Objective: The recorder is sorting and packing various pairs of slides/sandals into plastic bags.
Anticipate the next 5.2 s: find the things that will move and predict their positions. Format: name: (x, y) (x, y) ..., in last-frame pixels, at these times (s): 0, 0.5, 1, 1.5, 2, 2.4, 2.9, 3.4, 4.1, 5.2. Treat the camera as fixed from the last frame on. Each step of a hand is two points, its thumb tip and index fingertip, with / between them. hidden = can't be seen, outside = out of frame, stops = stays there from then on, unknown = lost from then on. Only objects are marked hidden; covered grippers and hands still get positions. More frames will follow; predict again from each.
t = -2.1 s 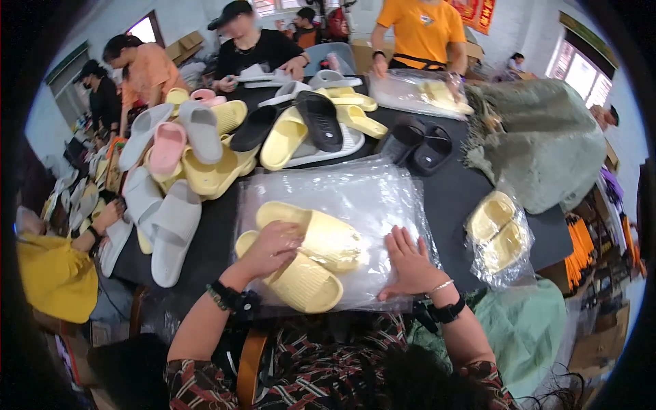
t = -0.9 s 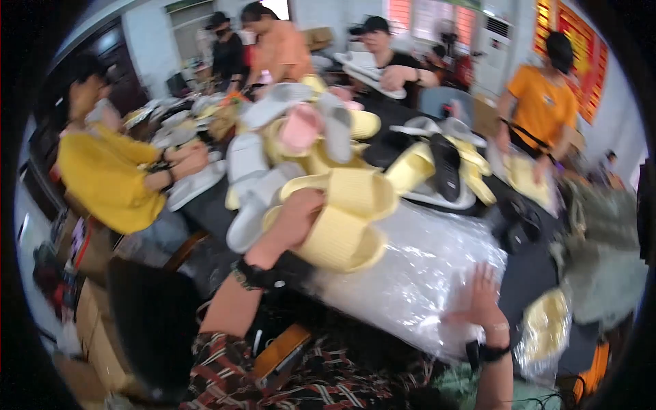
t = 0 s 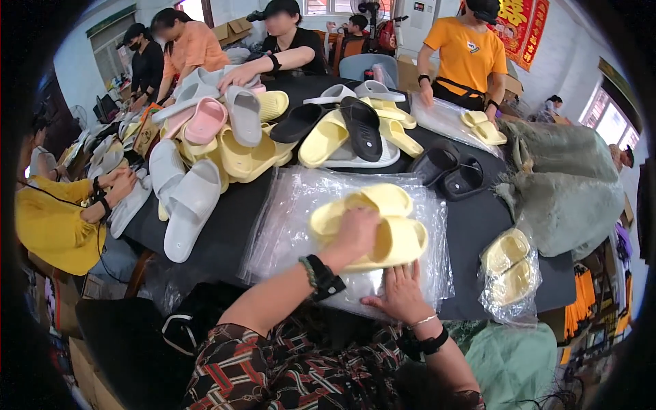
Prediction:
pair of yellow slides: (371, 227) (299, 203) (319, 244) (225, 144) (189, 115) (178, 120) (190, 126) stops
pair of yellow slides: (508, 266) (508, 266) (508, 266) (508, 266) (508, 266) (508, 266) (508, 266) (508, 266) (537, 264) (390, 240)
clear plastic bag: (509, 277) (509, 277) (509, 277) (509, 277) (509, 277) (509, 277) (509, 277) (509, 277) (539, 268) (371, 242)
left hand: (376, 226)/(375, 224) (289, 209)/(284, 208) (324, 249)/(322, 244) (229, 146)/(230, 143) (201, 127)/(202, 124) (188, 130)/(181, 114) (343, 273)/(340, 246) (341, 278)/(342, 252) (343, 277)/(344, 257) (316, 258)/(320, 266)
right hand: (361, 301)/(390, 258) (369, 301)/(402, 253) (385, 288)/(414, 258) (389, 287)/(419, 259) (388, 290)/(415, 259) (382, 287)/(411, 257) (374, 283)/(401, 254) (481, 280)/(510, 253) (572, 198)/(568, 206) (449, 245)/(460, 253)

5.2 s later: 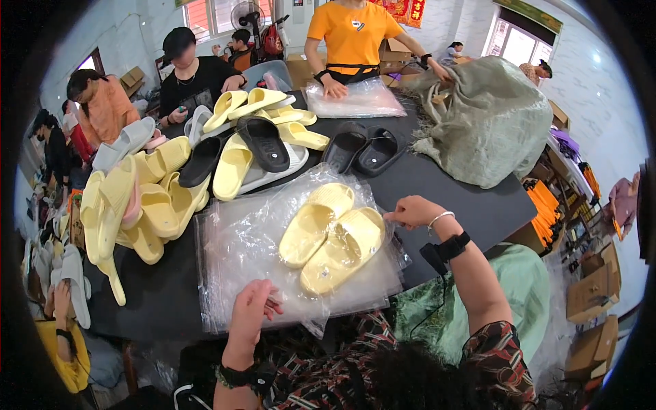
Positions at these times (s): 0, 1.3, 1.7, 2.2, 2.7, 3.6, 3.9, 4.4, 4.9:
pair of yellow slides: (331, 237) (295, 255) (290, 258) (291, 259) (307, 247) (301, 254) stops
clear plastic bag: (313, 246) (283, 248) (274, 255) (274, 256) (286, 248) (281, 254) (287, 252) stops
left hand: (267, 283)/(274, 289) (258, 283)/(234, 260) (363, 295)/(360, 276) (363, 299)/(363, 285) (384, 297)/(388, 281) (247, 241)/(255, 229) (268, 225)/(269, 198) (260, 259)/(263, 241) (298, 257)/(307, 221)
right hand: (388, 218)/(402, 221) (364, 200)/(368, 204) (333, 192)/(340, 198) (333, 188)/(336, 192) (345, 172)/(347, 172) (360, 291)/(355, 226) (361, 291)/(358, 224) (368, 288)/(362, 223) (368, 287)/(363, 221)

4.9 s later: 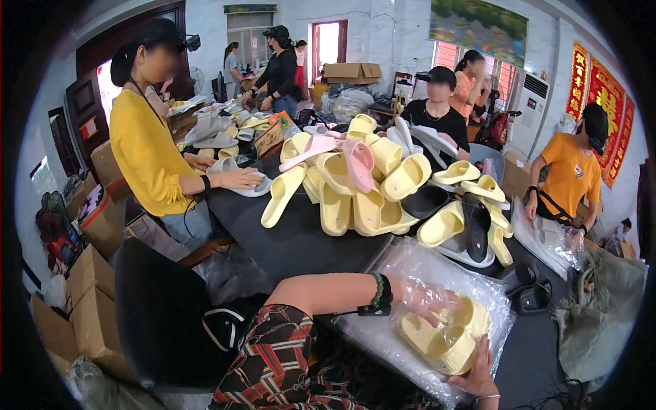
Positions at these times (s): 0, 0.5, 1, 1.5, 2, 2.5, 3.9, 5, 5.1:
pair of yellow slides: (446, 330) (444, 330) (418, 310) (363, 258) (374, 186) (468, 339) (418, 246) (360, 152) (360, 152)
clear plastic bag: (433, 320) (434, 322) (426, 316) (417, 320) (428, 317) stops
left hand: (432, 326)/(460, 308) (446, 330)/(448, 323) (414, 304)/(414, 299) (342, 247)/(347, 245) (332, 168)/(336, 158) (448, 338)/(449, 336) (378, 244)/(382, 241) (377, 267)/(373, 246) (375, 287)/(369, 268)

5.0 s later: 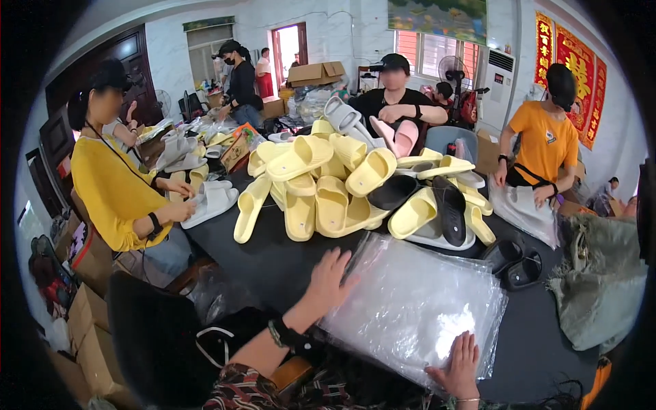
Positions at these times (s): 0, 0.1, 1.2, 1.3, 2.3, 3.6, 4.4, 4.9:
left hand: (352, 267)/(345, 246) (354, 287)/(346, 268) (409, 343)/(410, 317) (409, 344)/(410, 318) (405, 345)/(405, 320) (410, 352)/(412, 326) (418, 346)/(422, 318) (411, 348)/(412, 323)
right hand: (425, 372)/(464, 338) (426, 373)/(464, 338) (446, 363)/(476, 341) stops

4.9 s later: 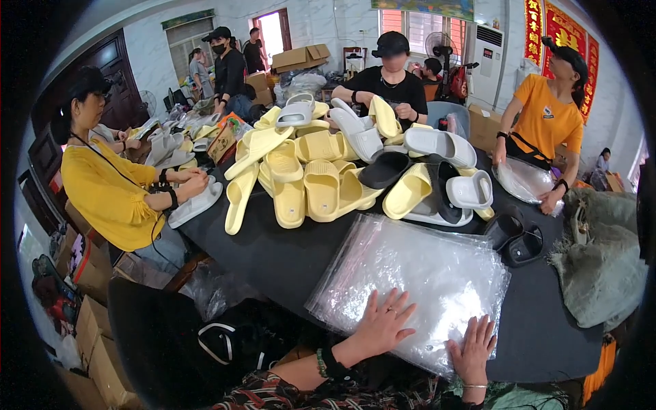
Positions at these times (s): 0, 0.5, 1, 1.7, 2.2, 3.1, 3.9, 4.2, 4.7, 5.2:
light green woven sack: hidden hidden hidden outside outside outside outside (513, 397) stops
left hand: (413, 331)/(413, 304) (421, 326)/(423, 298) (410, 327)/(411, 301) (398, 324)/(403, 299) (382, 306)/(390, 283) (383, 304)/(389, 282) (386, 306)/(394, 285) (387, 311)/(395, 290) (398, 318)/(405, 297) (403, 324)/(408, 299)

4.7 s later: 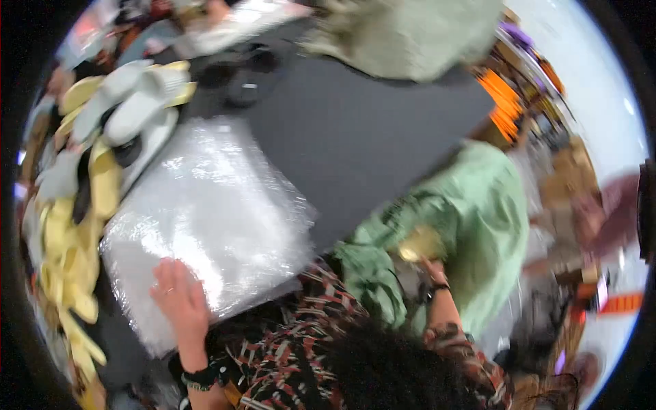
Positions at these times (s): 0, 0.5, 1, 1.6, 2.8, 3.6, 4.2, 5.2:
light green woven sack: (446, 241) (446, 241) (446, 241) (446, 241) (446, 241) (463, 232) (448, 245) (431, 280)
bunch of bagged yellow slides: (418, 244) (418, 244) (418, 244) (418, 244) (418, 244) (435, 283) (432, 305) (391, 55)
right hand: (449, 259)/(454, 262) (391, 206)/(392, 212) (370, 181)/(370, 186) (357, 171)/(354, 174) (340, 173)/(331, 175) (449, 268)/(447, 260) (473, 281)/(468, 283) (487, 69)/(465, 61)

